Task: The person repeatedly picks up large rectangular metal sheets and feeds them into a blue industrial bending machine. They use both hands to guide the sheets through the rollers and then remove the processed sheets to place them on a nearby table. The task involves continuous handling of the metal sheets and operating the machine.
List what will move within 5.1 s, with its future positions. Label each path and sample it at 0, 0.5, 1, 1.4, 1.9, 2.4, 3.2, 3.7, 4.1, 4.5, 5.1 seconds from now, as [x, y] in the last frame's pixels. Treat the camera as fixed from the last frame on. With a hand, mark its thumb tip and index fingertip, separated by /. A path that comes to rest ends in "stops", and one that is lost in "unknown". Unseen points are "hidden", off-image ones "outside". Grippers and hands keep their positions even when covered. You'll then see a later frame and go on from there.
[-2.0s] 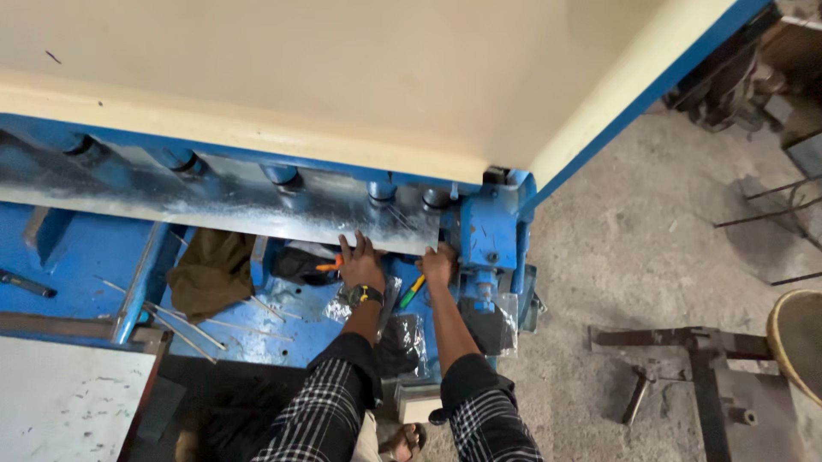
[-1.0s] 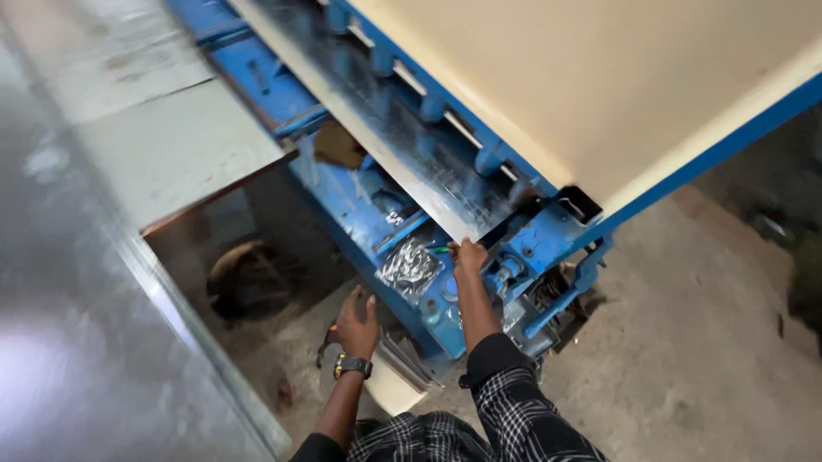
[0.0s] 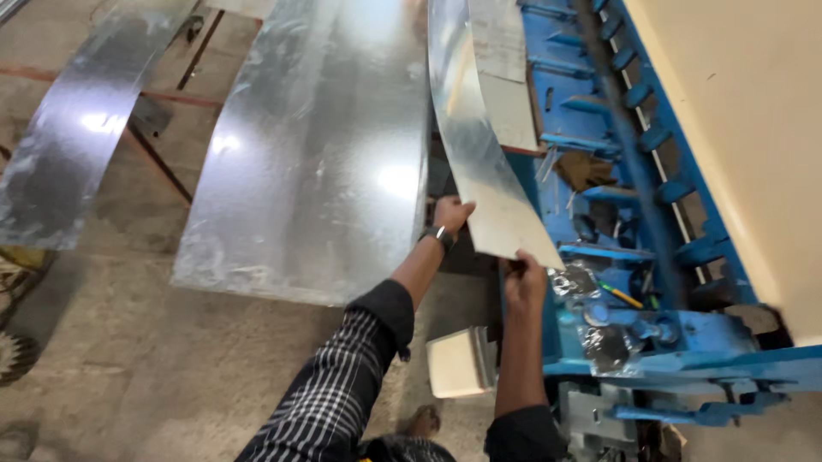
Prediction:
narrow galvanized metal strip: [473, 135] [394, 39] outside outside [170, 37] [323, 201] stops
galvanized metal sheet: [321, 141] [321, 141] [321, 141] [321, 141] [321, 141] [438, 170] [442, 219] [440, 188] [448, 186] [459, 183] [465, 155]
small orange-handled tool: hidden hidden hidden hidden [125, 259] hidden hidden [352, 329] hidden hidden hidden
left hand: [474, 204]/[473, 203] [352, 179]/[368, 175] [90, 132]/[70, 113] outside [104, 217]/[102, 211] [228, 309]/[212, 321] [367, 306]/[351, 325] [366, 290]/[358, 313] [385, 281]/[372, 293] [392, 284]/[379, 293] [373, 239]/[366, 256]
right hand: [522, 252]/[525, 241] [379, 193]/[377, 195] [280, 263]/[272, 259] [348, 236]/[348, 233] [338, 267]/[338, 264] [421, 308]/[421, 311] [486, 328]/[480, 328] [504, 314]/[507, 316] [519, 305]/[527, 312] [536, 304]/[536, 307] [538, 293]/[527, 302]

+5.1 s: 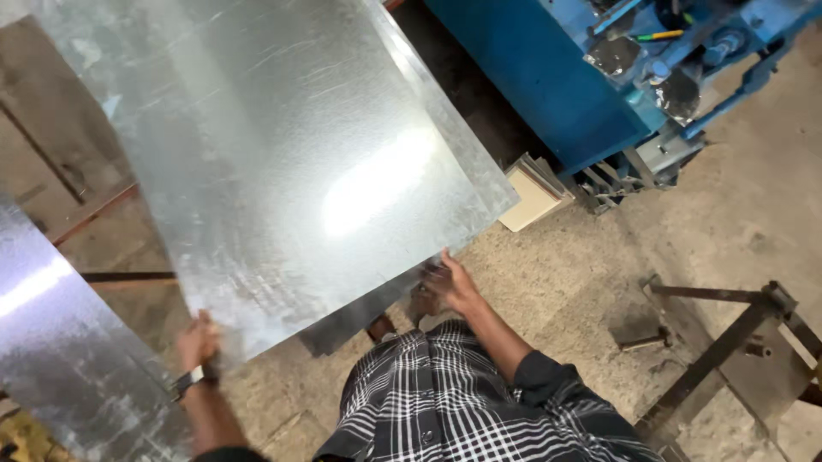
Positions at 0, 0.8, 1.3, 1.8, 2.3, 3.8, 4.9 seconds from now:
galvanized metal sheet: [263, 128] [351, 98] [429, 80] [469, 35] outside outside outside
small orange-handled tool: hidden hidden hidden hidden [453, 229] [468, 214] [446, 171]
left hand: [208, 299]/[214, 321] [233, 285]/[246, 291] [318, 247]/[326, 266] [373, 223]/[378, 231] [439, 186]/[445, 200] [472, 176]/[479, 194] [460, 128]/[460, 148]
right hand: [443, 249]/[436, 264] [499, 180]/[498, 195] [516, 165]/[514, 180] [464, 243]/[456, 251] [493, 214]/[487, 217] [499, 200]/[504, 180] [476, 167]/[491, 168]

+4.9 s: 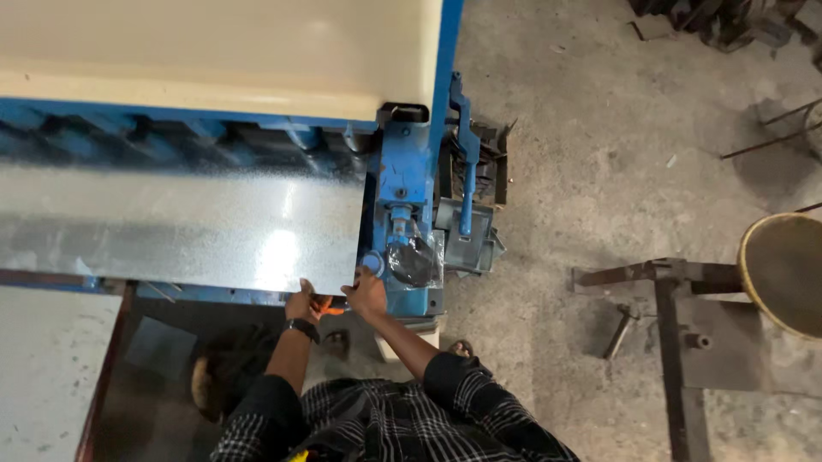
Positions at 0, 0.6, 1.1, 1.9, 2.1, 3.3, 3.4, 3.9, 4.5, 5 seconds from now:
galvanized metal sheet: [180, 216] [175, 230] [162, 219] [179, 202] [186, 202] [169, 198] [165, 197] [156, 207] [159, 206] [168, 209]
small orange-handled tool: [326, 307] [250, 268] [242, 234] stops
left hand: [301, 271]/[318, 282] [321, 283]/[306, 257] [328, 297]/[331, 246] [330, 288]/[328, 250] [332, 284]/[332, 247] [332, 283]/[330, 246] [334, 285]/[331, 249] [347, 285]/[339, 238] [336, 224]/[326, 213] [335, 222]/[325, 210]
right hand: [343, 287]/[357, 272] [376, 279]/[396, 279] [388, 287]/[370, 247] [407, 281]/[419, 248] [410, 279]/[424, 241] [392, 291]/[414, 249] [388, 287]/[407, 243] [363, 289]/[364, 224] [355, 217]/[358, 218] [355, 216]/[357, 218]

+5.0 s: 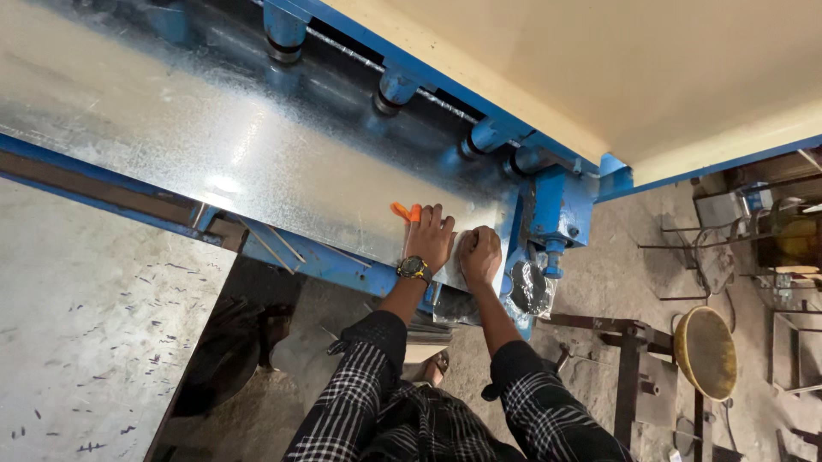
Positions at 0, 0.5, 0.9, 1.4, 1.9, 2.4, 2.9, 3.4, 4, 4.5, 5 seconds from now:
galvanized metal sheet: [257, 154] [253, 155] [253, 155] [248, 157] [263, 159] [270, 127] [265, 109] [275, 134] [321, 153] [346, 160] [349, 156]
small orange-handled tool: [407, 212] [407, 212] [407, 212] [407, 212] [349, 257] [349, 214] [365, 222] [407, 223] [408, 213] [419, 213] [429, 213]
left hand: [455, 234]/[447, 219] [452, 234]/[445, 220] [451, 234]/[444, 219] [413, 282]/[415, 245] [365, 280]/[382, 264] [377, 232]/[382, 218] [401, 228]/[397, 206] [428, 244]/[431, 229] [416, 228]/[422, 216] [422, 224]/[428, 212] [425, 225]/[428, 215]
right hand: [471, 233]/[475, 236] [467, 232]/[471, 235] [469, 234]/[471, 236] [446, 306]/[453, 270] [462, 303]/[452, 288] [462, 258]/[481, 242] [464, 239]/[465, 236] [450, 241]/[449, 244] [424, 229]/[417, 236] stops

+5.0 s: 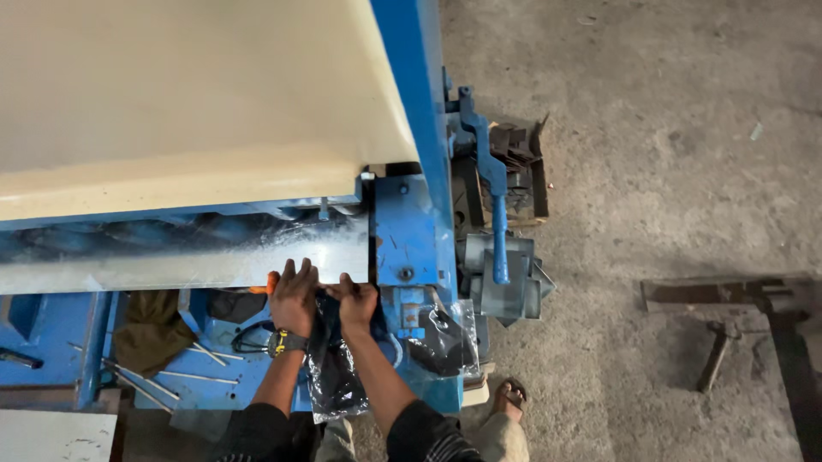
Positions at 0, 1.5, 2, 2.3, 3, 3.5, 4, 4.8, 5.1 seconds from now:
galvanized metal sheet: [186, 257] [227, 212] [241, 219] [241, 215] [243, 207] [244, 207] [242, 206] [174, 186] [154, 191]
small orange-handled tool: [267, 285] [332, 253] [333, 249] [328, 248] [328, 243] [328, 242] [328, 242] [327, 226] [222, 244]
left hand: [312, 281]/[314, 268] [371, 263]/[370, 247] [369, 258]/[366, 241] [363, 251]/[363, 237] [364, 246]/[365, 235] [363, 247]/[365, 235] [361, 245]/[364, 233] [366, 240]/[363, 228] [268, 243]/[256, 230]
right hand: [343, 275]/[337, 278] [427, 242]/[423, 260] [439, 235]/[434, 244] [434, 238]/[422, 253] [425, 236]/[416, 254] [428, 236]/[419, 249] [433, 235]/[424, 251] [369, 247]/[364, 225] [371, 257]/[360, 225]

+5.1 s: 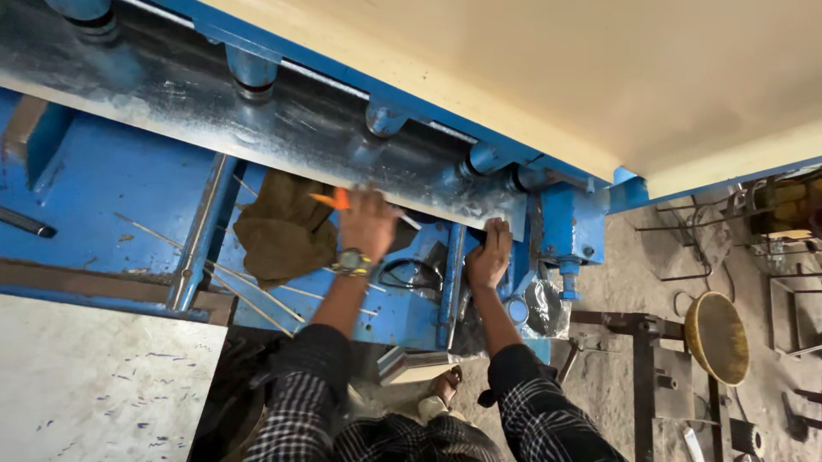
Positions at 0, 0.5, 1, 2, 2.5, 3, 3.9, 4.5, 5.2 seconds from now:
galvanized metal sheet: [263, 115] [263, 118] [263, 120] [248, 132] [230, 109] [280, 247] outside outside hidden
small orange-handled tool: [334, 199] [314, 204] [312, 203] hidden hidden [443, 305] outside outside outside
left hand: [399, 212]/[383, 196] [369, 209]/[363, 190] [366, 208]/[361, 189] [432, 219]/[420, 216] [433, 193]/[417, 199] [431, 282]/[426, 279] outside outside unknown
right hand: [484, 247]/[490, 218] [484, 245]/[488, 217] [482, 245]/[486, 217] [477, 248]/[473, 235] [546, 341]/[541, 336] [534, 346]/[523, 344] outside [414, 287]/[403, 275] outside

